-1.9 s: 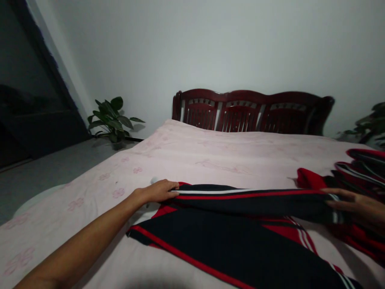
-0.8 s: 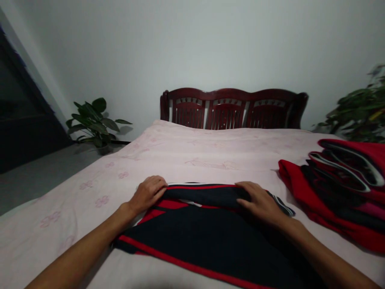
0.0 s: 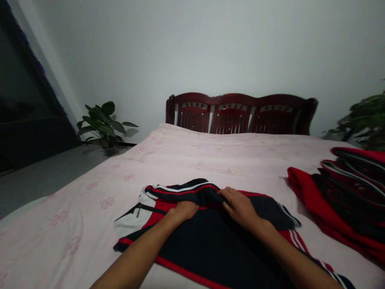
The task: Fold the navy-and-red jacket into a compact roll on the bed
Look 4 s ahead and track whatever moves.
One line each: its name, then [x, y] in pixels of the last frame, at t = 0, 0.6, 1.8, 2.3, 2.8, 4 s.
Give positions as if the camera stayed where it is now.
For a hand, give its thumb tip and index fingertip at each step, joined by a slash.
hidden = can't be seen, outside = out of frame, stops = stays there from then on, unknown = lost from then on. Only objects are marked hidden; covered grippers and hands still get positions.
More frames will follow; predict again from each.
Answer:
left hand: [202, 201]/[203, 200] [172, 184]/[174, 180] [189, 194]/[189, 186] [189, 206]/[188, 191] [166, 162]/[162, 158] [164, 205]/[165, 195]
right hand: [224, 202]/[217, 196] [212, 188]/[210, 183] [239, 185]/[238, 180] [277, 210]/[276, 204] [266, 164]/[261, 157] [259, 223]/[256, 212]

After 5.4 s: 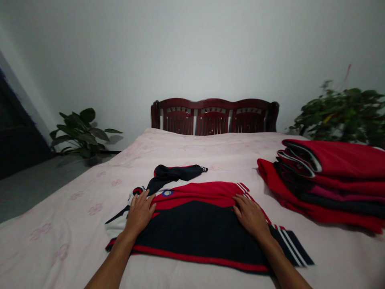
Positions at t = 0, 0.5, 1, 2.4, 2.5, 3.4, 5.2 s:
left hand: [153, 203]/[154, 195] [153, 203]/[155, 195] [153, 203]/[154, 195] [191, 170]/[188, 166] [195, 173]/[190, 167] [197, 169]/[191, 168] [132, 204]/[124, 200]
right hand: [236, 205]/[233, 197] [236, 205]/[233, 197] [235, 205]/[233, 198] [236, 208]/[232, 198] [236, 208]/[231, 197] [236, 208]/[230, 197] [244, 207]/[243, 198]

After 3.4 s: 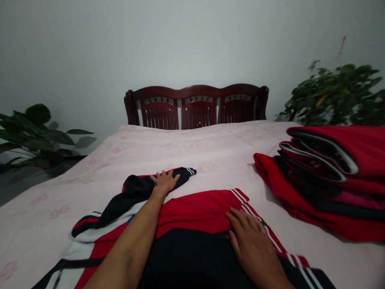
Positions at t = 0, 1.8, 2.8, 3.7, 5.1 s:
navy-and-red jacket: [180, 239] [184, 246] [177, 274] [183, 254] [176, 250]
left hand: [181, 173]/[174, 171] [66, 257]/[60, 245] outside [120, 210]/[111, 202] [107, 206]/[109, 198]
right hand: [233, 230]/[225, 213] [245, 226]/[241, 211] [279, 247]/[274, 237] [224, 188]/[223, 188] [203, 185]/[200, 186]

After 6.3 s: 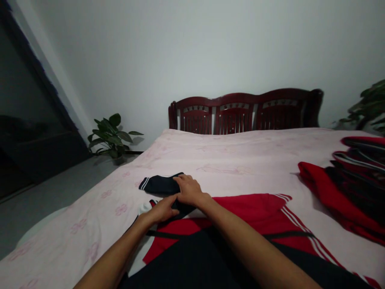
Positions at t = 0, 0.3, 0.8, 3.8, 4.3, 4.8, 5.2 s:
navy-and-red jacket: [217, 241] [215, 241] [219, 247] [222, 252] [226, 251] [225, 250] [225, 254]
left hand: [178, 212]/[184, 197] [167, 217]/[182, 198] [177, 202]/[179, 210] [166, 197]/[164, 197] [162, 195]/[164, 195] [166, 194]/[164, 187] [178, 209]/[176, 196]
right hand: [179, 194]/[175, 180] [195, 174]/[191, 172] [247, 190]/[247, 181] unknown

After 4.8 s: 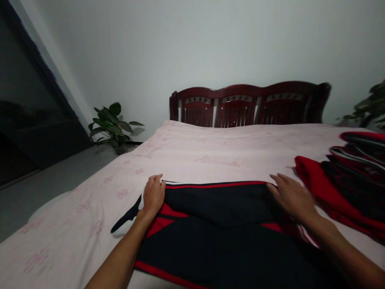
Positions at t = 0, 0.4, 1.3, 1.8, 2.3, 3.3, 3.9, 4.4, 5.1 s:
navy-and-red jacket: [217, 231] [217, 235] [221, 238] [213, 237] [189, 230] [182, 235] [181, 224] [181, 225] [183, 229]
left hand: [165, 181]/[162, 175] [176, 196]/[174, 184] [275, 220]/[261, 200] [266, 210]/[257, 195] [202, 186]/[213, 184] [181, 212]/[184, 194] [188, 181]/[189, 177] [195, 173]/[194, 165] [223, 215]/[219, 198]
right hand: [267, 184]/[269, 177] [253, 200]/[252, 188] [293, 223]/[294, 228] [284, 214]/[273, 213] [213, 191]/[211, 190] [214, 238]/[209, 215] [204, 274]/[192, 233] [218, 228]/[221, 221] [242, 210]/[244, 201]

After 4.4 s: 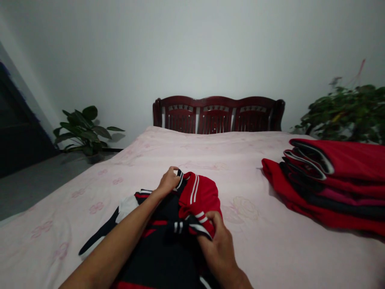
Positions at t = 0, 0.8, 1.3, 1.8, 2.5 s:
navy-and-red jacket: [162, 233] [165, 237] [172, 236] [204, 232] [177, 238]
left hand: [177, 179]/[177, 171] [203, 216]/[200, 200] [206, 211]/[201, 197] [195, 195]/[210, 189] [180, 224]/[177, 204]
right hand: [198, 230]/[201, 222] [219, 210]/[222, 201] [215, 205]/[210, 205] [218, 183]/[214, 176] [183, 204]/[186, 191]

